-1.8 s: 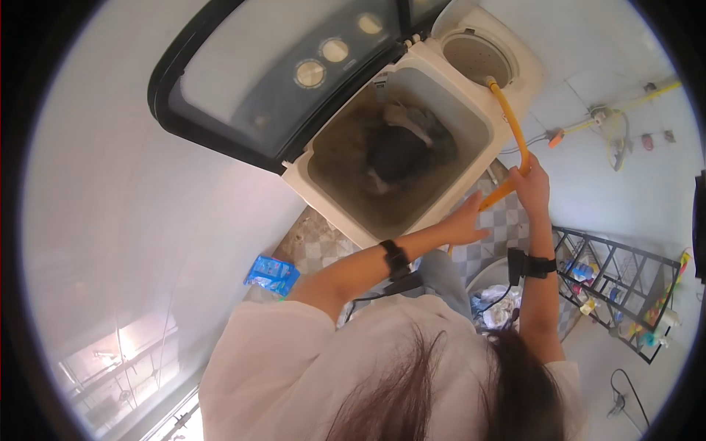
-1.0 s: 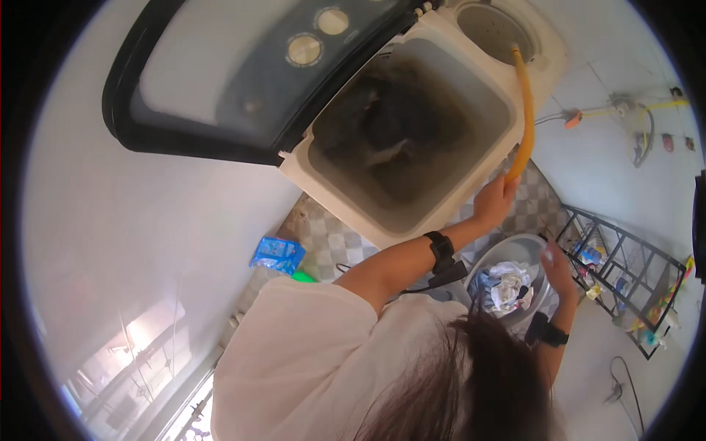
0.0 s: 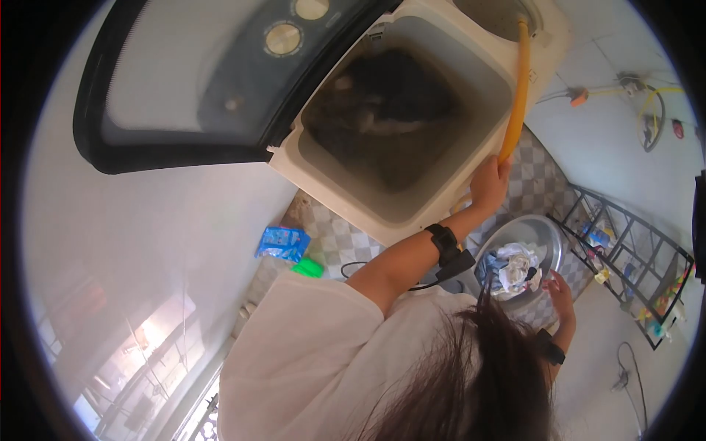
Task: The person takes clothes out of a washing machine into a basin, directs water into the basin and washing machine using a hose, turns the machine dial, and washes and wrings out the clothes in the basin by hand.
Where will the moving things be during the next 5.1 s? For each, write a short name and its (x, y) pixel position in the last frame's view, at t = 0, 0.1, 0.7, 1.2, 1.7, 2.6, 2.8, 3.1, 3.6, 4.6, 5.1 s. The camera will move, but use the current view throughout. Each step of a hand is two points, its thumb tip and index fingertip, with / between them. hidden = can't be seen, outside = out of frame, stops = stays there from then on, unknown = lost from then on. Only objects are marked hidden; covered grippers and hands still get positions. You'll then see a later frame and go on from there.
yellow hose: (515, 127) (514, 127) (509, 125) (510, 125) (516, 145) (517, 149) (515, 149) (513, 141) (497, 125) (523, 233) (570, 279)
small white cloth: hidden hidden hidden hidden hidden (459, 78) (471, 67) (435, 82) (448, 131) hidden hidden
left hand: (510, 158)/(501, 168) (509, 158)/(501, 170) (510, 158)/(502, 171) (509, 158)/(502, 172) (501, 126)/(498, 133) (446, 62)/(450, 67) (467, 30)/(473, 39) (410, 22)/(415, 30) (542, 157)/(533, 162) (569, 324)/(565, 320) (576, 357)/(573, 352)
right hand: (548, 279)/(550, 267) (549, 280)/(551, 268) (541, 295)/(542, 285) (536, 298)/(539, 286) (512, 181)/(506, 178) (533, 194)/(525, 194) (543, 194)/(534, 198) (548, 193)/(540, 202) (541, 203)/(532, 212) (517, 367)/(518, 361) (467, 404)/(466, 399)

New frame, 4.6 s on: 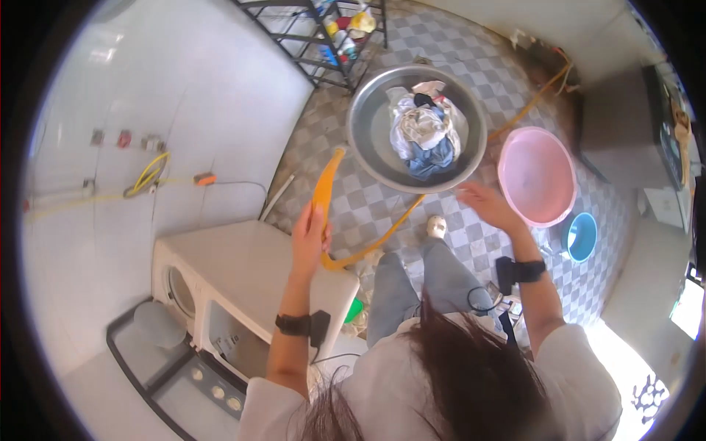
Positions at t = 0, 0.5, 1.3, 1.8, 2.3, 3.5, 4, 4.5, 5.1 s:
yellow hose: (319, 216) (356, 101) (348, 106) stops
cream garment: (425, 126) (425, 126) (425, 126) (425, 126) (425, 126) (425, 126) (425, 126) (425, 126) (392, 150)
left hand: (317, 204)/(325, 200) (428, 56)/(429, 62) (361, 227)/(360, 227) (337, 287)/(338, 295) (390, 112)/(389, 111) (365, 200)/(360, 196) (362, 193)/(358, 188) (365, 155)/(367, 158) (389, 143)/(389, 147)
right hand: (463, 198)/(459, 189) (570, 217)/(565, 213) (539, 240)/(539, 234) (471, 184)/(471, 180) (488, 97)/(488, 95) unknown

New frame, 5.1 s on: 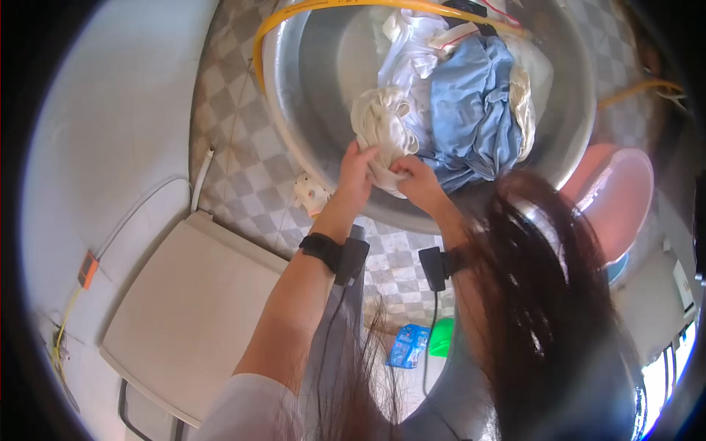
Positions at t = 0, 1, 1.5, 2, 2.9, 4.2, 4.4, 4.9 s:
cream garment: (384, 132) (411, 169) (388, 131) (396, 163) (385, 141) (375, 130) (395, 160) (434, 210)
left hand: (374, 137)/(377, 131) (411, 171)/(416, 177) (369, 149)/(368, 142) (384, 145)/(377, 139) (357, 142)/(360, 135) (382, 144)/(374, 123) (384, 172)/(384, 153) (417, 226)/(411, 184)
right hand: (398, 176)/(394, 164) (405, 207)/(403, 213) (430, 155)/(434, 143) (399, 169)/(399, 164) (426, 159)/(432, 150) (403, 170)/(404, 154) (415, 177)/(413, 167) (467, 239)/(448, 219)

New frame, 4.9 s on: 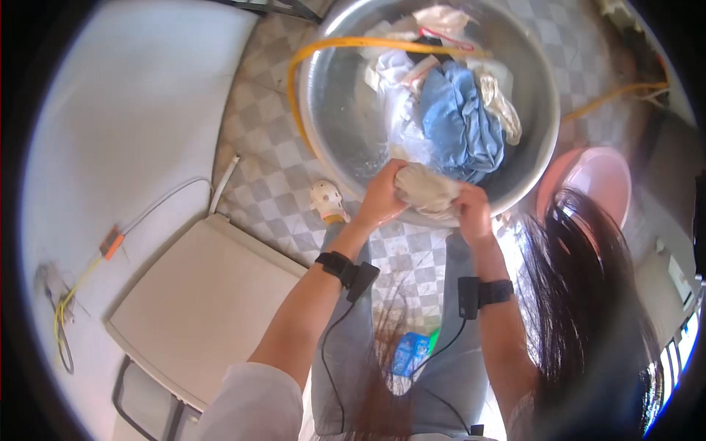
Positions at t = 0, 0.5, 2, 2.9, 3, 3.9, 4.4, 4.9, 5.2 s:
cream garment: (428, 191) (147, 295) hidden hidden hidden hidden hidden hidden hidden
blue shorts: (461, 123) (461, 123) (461, 123) (451, 168) (452, 179) (430, 221) (374, 237) (417, 206) (466, 183)
left hand: (415, 193)/(409, 161) (172, 322)/(144, 298) (375, 224)/(372, 203) (419, 121)/(427, 135) (446, 122)/(456, 138) (558, 423)/(531, 407) unknown
right hand: (450, 196)/(435, 184) (438, 163)/(425, 137) (474, 173)/(499, 139) (483, 262)/(493, 224) (487, 296)/(498, 260) (550, 186)/(563, 127) (524, 172)/(539, 141) (582, 214)/(580, 199) (625, 224)/(628, 206)

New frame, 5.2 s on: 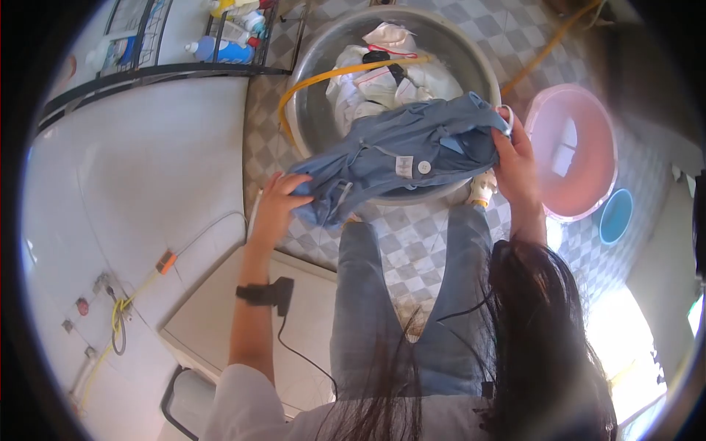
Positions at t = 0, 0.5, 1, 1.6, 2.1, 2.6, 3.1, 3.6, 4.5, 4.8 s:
blue shorts: (397, 154) (397, 180) (371, 177) (255, 204) (121, 431) outside (289, 373) (209, 314) (314, 215) (395, 149)
left hand: (297, 205)/(309, 201) (388, 162)/(371, 93) (301, 200)/(304, 151) unknown
right hand: (494, 122)/(493, 109) (376, 169)/(357, 143) (454, 154)/(469, 110) unknown

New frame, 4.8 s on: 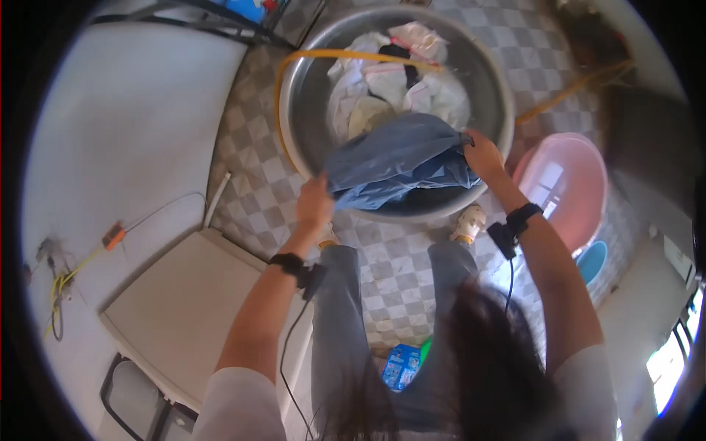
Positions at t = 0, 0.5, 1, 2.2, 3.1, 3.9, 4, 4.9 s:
blue shorts: (397, 161) (398, 160) (397, 171) (389, 162) (395, 174) (261, 296) (250, 350) (476, 202)
left hand: (333, 190)/(327, 166) (392, 169)/(395, 149) (375, 172)/(374, 166) (393, 184)/(394, 161) (356, 170)/(364, 159) (397, 242)/(360, 207) (388, 240)/(352, 206) (449, 224)/(431, 162)
right hand: (465, 146)/(459, 131) (415, 173)/(413, 151) (416, 165)/(419, 164) (405, 193)/(404, 165) (424, 178)/(427, 156) unknown

